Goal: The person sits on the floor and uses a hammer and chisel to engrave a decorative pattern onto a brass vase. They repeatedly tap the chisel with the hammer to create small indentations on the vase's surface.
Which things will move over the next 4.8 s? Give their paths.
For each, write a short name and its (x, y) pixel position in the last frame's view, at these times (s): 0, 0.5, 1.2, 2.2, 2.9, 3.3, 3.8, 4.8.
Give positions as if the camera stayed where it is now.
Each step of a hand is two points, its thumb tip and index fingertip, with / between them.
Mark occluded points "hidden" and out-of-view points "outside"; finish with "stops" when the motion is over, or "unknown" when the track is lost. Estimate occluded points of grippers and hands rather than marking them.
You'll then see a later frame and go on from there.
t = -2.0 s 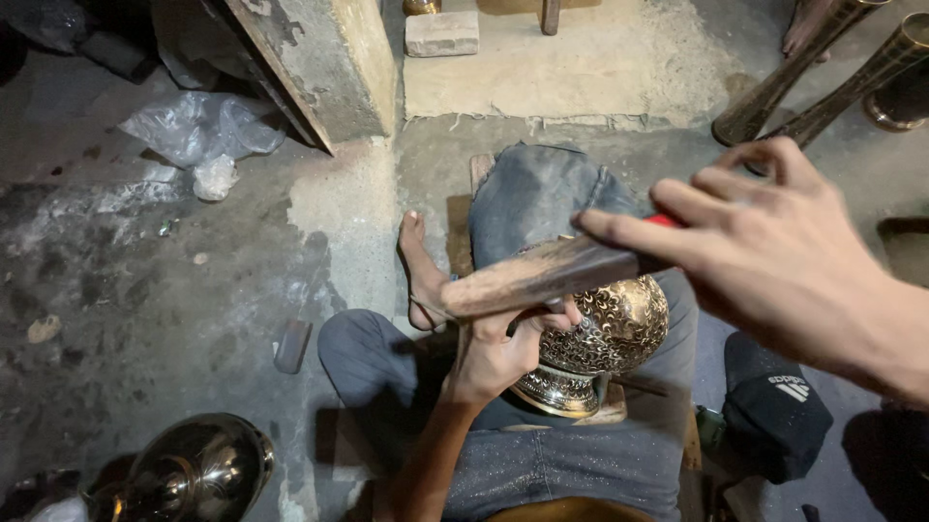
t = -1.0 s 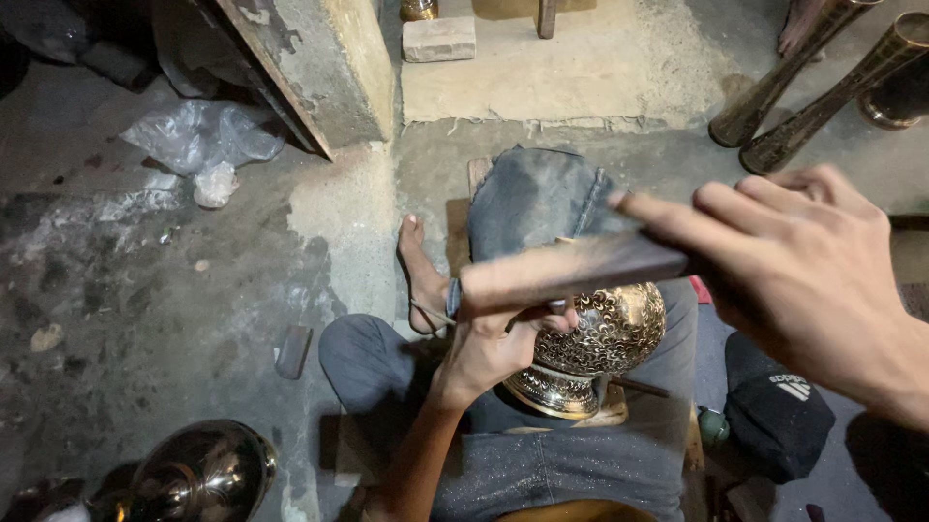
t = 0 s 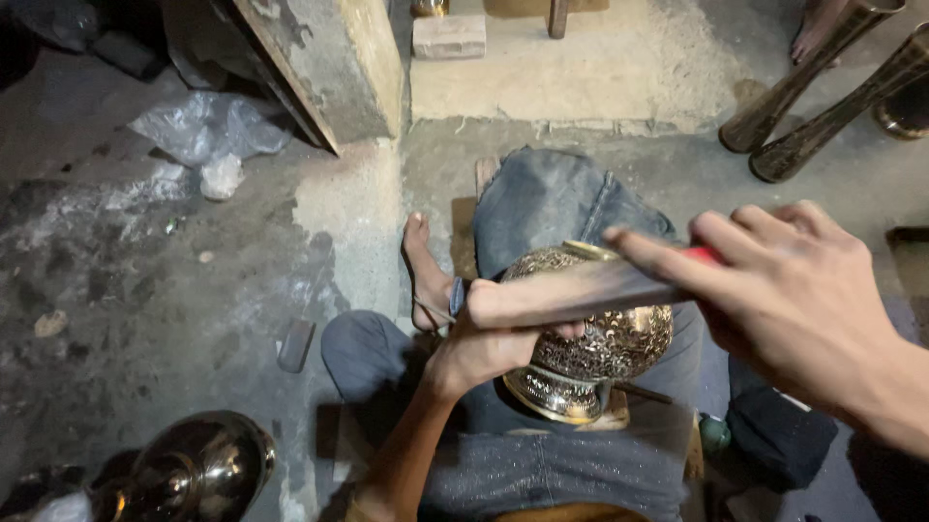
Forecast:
flat wooden mallet stick: (602, 286) (574, 231) (521, 158) (526, 188) (537, 194) (557, 250) (581, 250) (621, 184)
left hand: (553, 314)/(575, 298) (537, 303)/(539, 305) (531, 302)/(536, 306) (530, 301)/(534, 303) (536, 300)/(543, 301) (540, 299)/(546, 294) (536, 296)/(547, 296) (540, 303)/(550, 301)
right hand: (706, 280)/(631, 232) (679, 225)/(615, 168) (638, 169)/(562, 102) (620, 207)/(571, 132) (625, 209)/(562, 132) (683, 218)/(564, 202) (693, 229)/(622, 191) (702, 226)/(680, 120)

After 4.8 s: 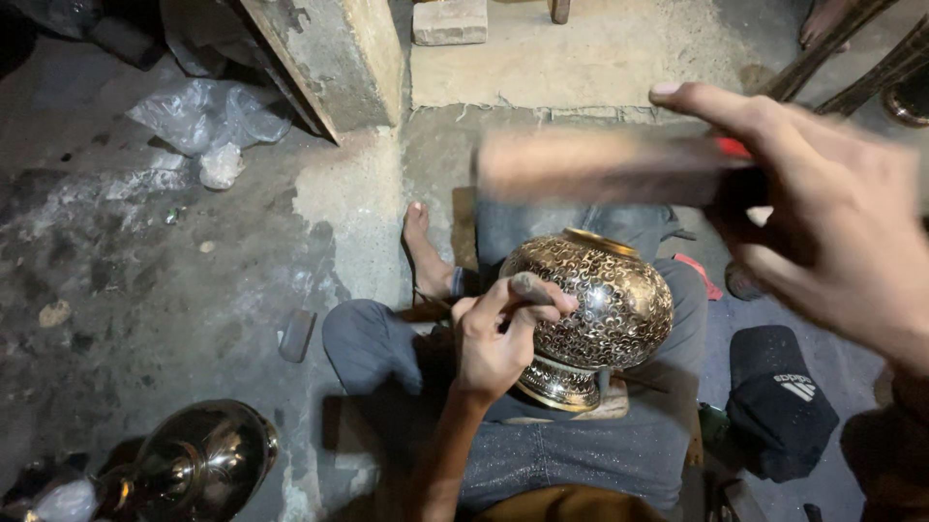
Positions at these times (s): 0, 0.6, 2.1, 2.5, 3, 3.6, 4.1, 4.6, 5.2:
flat wooden mallet stick: (624, 170) (752, 263) (756, 296) (828, 242) (789, 248) (779, 216) (752, 231) (714, 240) (712, 237)
metal chisel: (539, 293) (448, 213) (555, 235) (616, 263) (622, 273) (618, 279) (614, 283) (608, 269) (609, 281)
left hand: (541, 292)/(551, 290) (461, 214)/(445, 207) (572, 263)/(569, 231) (598, 279)/(624, 265) (579, 281)/(629, 268) (580, 287)/(623, 271) (572, 285)/(614, 282) (589, 285)/(606, 281) (576, 281)/(615, 270)
right hand: (706, 213)/(685, 102) (678, 293)/(695, 279) (708, 301)/(750, 292) (766, 271)/(805, 255) (799, 252)/(810, 225) (806, 271)/(780, 209) (751, 266)/(743, 187) (736, 290)/(748, 195) (770, 264)/(772, 201)

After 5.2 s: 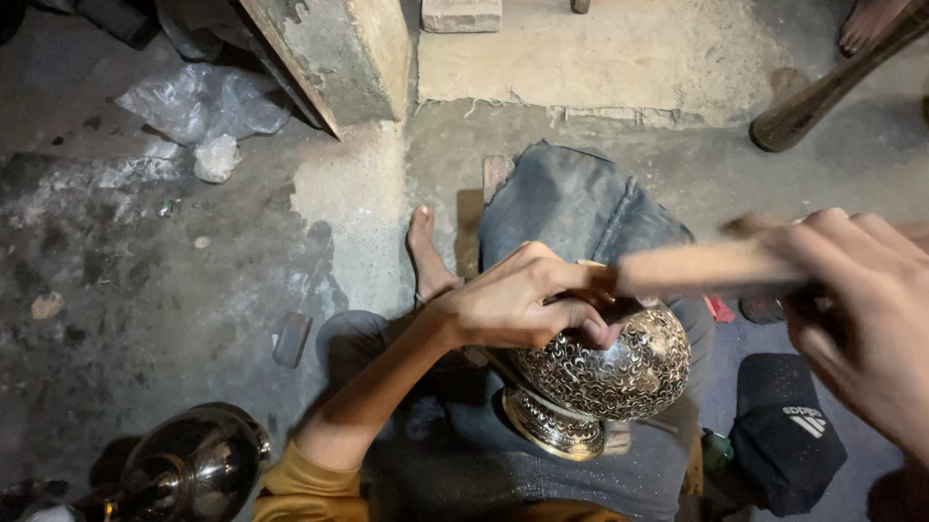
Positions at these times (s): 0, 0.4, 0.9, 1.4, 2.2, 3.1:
flat wooden mallet stick: (733, 270) (888, 257) (745, 273) (816, 356) (867, 241) (686, 249)
metal chisel: (618, 312) (618, 309) (617, 307) (565, 260) (620, 281) (614, 285)
left hand: (584, 309)/(626, 300) (582, 314)/(624, 305) (571, 309)/(616, 293) (571, 284)/(580, 257) (582, 285)/(622, 264) (579, 293)/(615, 270)
right hand: (793, 303)/(803, 237) (824, 295)/(832, 227) (765, 301)/(751, 242) (748, 350)/(792, 337) (800, 254)/(832, 222) (747, 279)/(745, 214)

